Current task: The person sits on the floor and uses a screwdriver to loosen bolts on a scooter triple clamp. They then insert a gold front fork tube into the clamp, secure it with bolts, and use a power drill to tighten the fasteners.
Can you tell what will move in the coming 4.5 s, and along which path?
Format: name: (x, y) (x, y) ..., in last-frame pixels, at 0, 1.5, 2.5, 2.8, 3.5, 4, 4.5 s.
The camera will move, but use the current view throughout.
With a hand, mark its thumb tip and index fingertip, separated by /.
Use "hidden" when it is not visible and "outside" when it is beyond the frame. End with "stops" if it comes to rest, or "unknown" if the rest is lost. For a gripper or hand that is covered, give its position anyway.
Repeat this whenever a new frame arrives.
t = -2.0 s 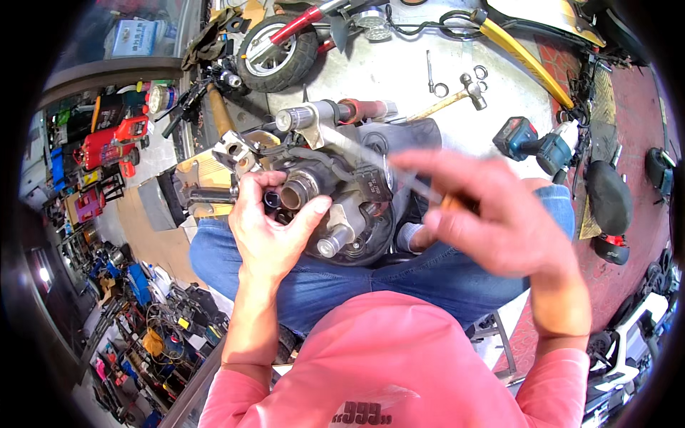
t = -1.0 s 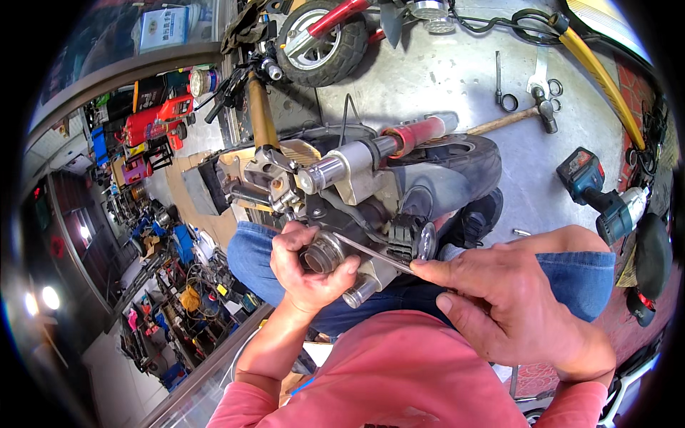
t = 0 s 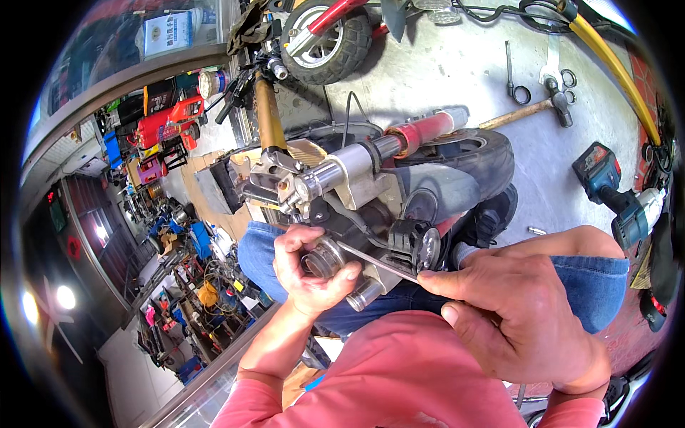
orange-handled screwdriver: (411, 278) (412, 259) (422, 249) (447, 259) (470, 247) (470, 242) (471, 230)
scooter front fork assembly with triple clamp and wheel: (375, 214) (376, 213) (372, 214) (368, 217) (354, 222) (347, 224) (348, 223)
left hand: (364, 271)/(312, 235) (376, 273)/(331, 231) (377, 263)/(330, 219) (375, 271)/(335, 220) (366, 282)/(337, 224) (363, 280)/(331, 221) (358, 273)/(341, 225)
right hand: (463, 306)/(438, 278) (456, 281)/(432, 258) (465, 273)/(439, 251) (468, 285)/(453, 260) (493, 277)/(480, 249) (476, 263)/(488, 256) (489, 254)/(495, 269)

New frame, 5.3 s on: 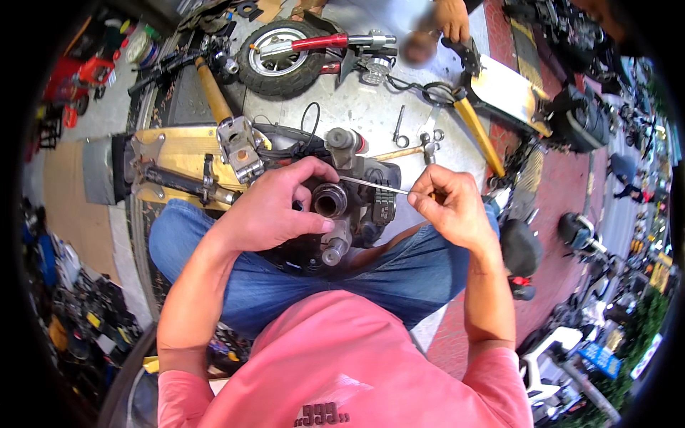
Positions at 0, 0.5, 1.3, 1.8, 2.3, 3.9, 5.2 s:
orange-handled screwdriver: (396, 190) (399, 173) (395, 195) (376, 224) (350, 231) (374, 224) (378, 212)
left hand: (327, 228)/(331, 185) (332, 223)/(316, 184) (318, 211)/(322, 186) (319, 217)/(331, 189) (322, 218)/(330, 184) (323, 195)/(321, 171) (324, 199)/(319, 162)
right hand: (416, 199)/(422, 200) (422, 180)/(423, 175) (419, 199)/(422, 194) (389, 235)/(392, 239) (361, 243)/(361, 246) (390, 242)/(380, 230) (390, 230)/(386, 220)

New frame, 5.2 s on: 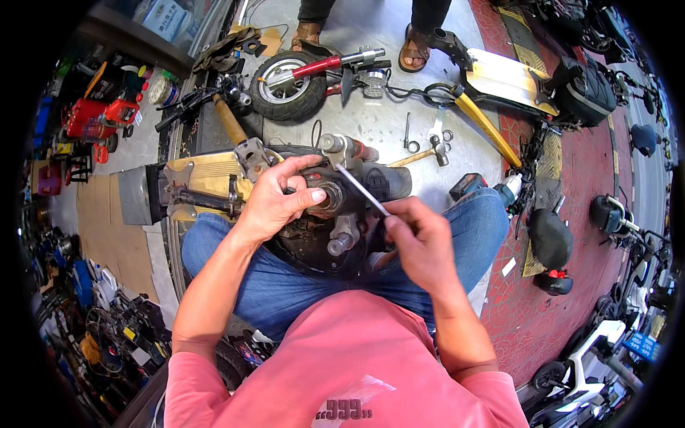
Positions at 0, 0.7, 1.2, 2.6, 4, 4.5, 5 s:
orange-handled screwdriver: (377, 204) (389, 197) (388, 214) (384, 213) (323, 168) (315, 174) (315, 173)
scooter front fork assembly with triple clamp and wheel: (351, 190) (350, 196) (349, 197) (347, 193) (340, 199) stops
left hand: (324, 196)/(321, 167) (328, 205)/(324, 183) (331, 203)/(337, 186) (318, 193)/(322, 171) (266, 151)/(263, 148) stops
right hand: (390, 220)/(386, 211) (407, 200)/(398, 198) (403, 225)/(396, 215) (388, 230)/(385, 221) (340, 182)/(338, 177) (335, 177)/(339, 175) (337, 177)/(341, 174)

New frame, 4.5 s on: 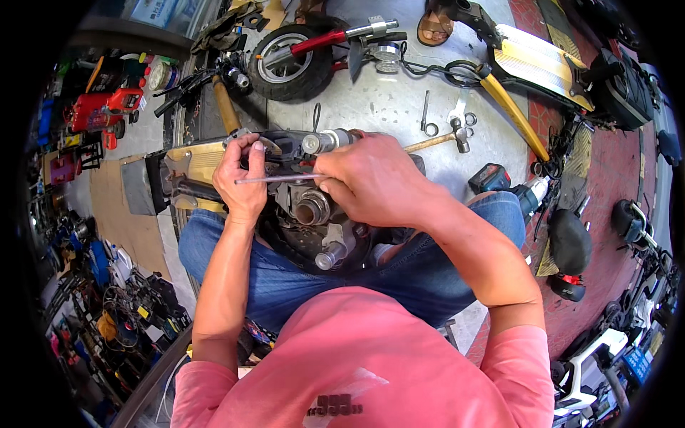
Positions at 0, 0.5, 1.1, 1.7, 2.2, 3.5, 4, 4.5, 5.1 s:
orange-handled screwdriver: (305, 178) (305, 175) (297, 172) (305, 183) (327, 156) (338, 151) (330, 155) (333, 147) (334, 141)
scooter front fork assembly with triple clamp and wheel: (334, 205) (334, 204) (334, 209) (334, 208) (339, 202) (341, 204) (342, 200) (345, 196) (339, 200)
left hand: (257, 143)/(255, 138) (259, 144)/(256, 137) (258, 141)/(255, 134) (258, 143)/(256, 137) (259, 142)/(256, 136) (274, 140)/(269, 137) (281, 139)/(276, 135) (282, 139)/(278, 136) (294, 149)/(292, 142)
right hand: (328, 181)/(333, 177) (330, 181)/(335, 177) (333, 176)/(336, 175) (331, 181)/(339, 177) (345, 168)/(350, 167) (343, 175)/(345, 171) (340, 176)/(344, 182) (343, 170)/(344, 175) (332, 172)/(333, 174)

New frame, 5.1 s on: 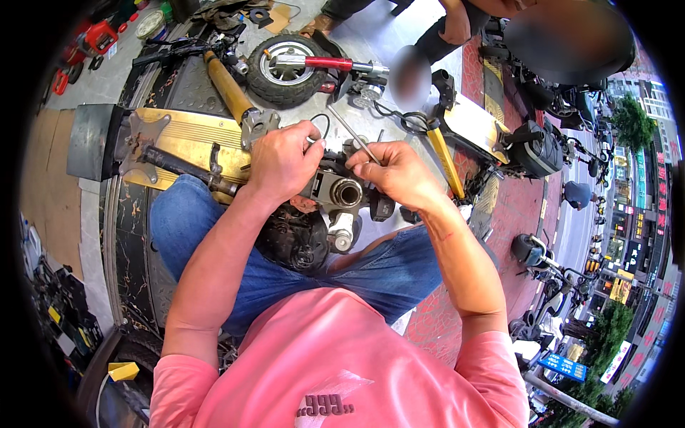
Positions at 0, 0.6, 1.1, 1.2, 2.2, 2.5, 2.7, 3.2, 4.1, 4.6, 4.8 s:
orange-handled screwdriver: (364, 147) (362, 146) (368, 142) (367, 145) (427, 154) (403, 154) (402, 150) (397, 153) (372, 183) (404, 158) (419, 142)
left hand: (319, 143)/(314, 138) (324, 145)/(316, 139) (325, 144)/(319, 138) (325, 144)/(319, 138) (305, 139)/(299, 131) (304, 127)/(296, 121) (333, 112)/(317, 116) (375, 121)/(353, 114) (373, 114)/(354, 112) stops
right hand: (357, 170)/(351, 172) (352, 172)/(355, 177) (359, 167)/(355, 170) (359, 169)/(354, 171) (410, 157)/(404, 168) (393, 161)/(390, 166) (393, 160)/(391, 163) (388, 164)/(389, 166) (383, 185)/(398, 188) (400, 158)/(409, 161) (426, 144)/(421, 157)

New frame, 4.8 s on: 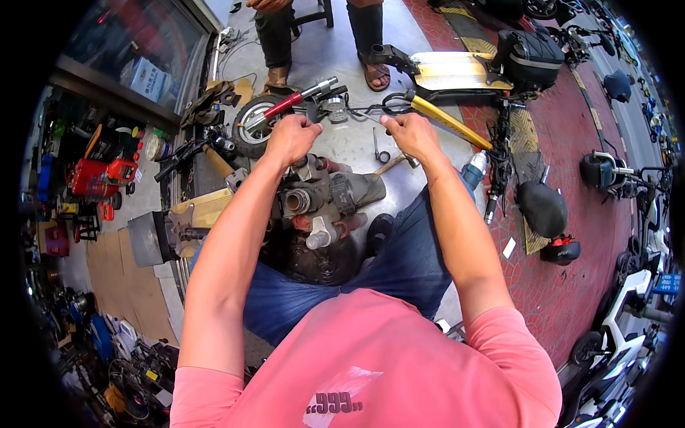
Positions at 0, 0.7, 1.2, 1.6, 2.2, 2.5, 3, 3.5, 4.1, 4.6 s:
orange-handled screwdriver: (377, 121) (378, 144) (380, 153) (382, 159) (384, 167) (380, 165) (374, 162) stops
right hand: (380, 119)/(392, 133) (375, 154)/(386, 150) (375, 169)/(382, 179) (376, 169)/(385, 177) (376, 169)/(386, 174) (373, 169)/(384, 177) stops

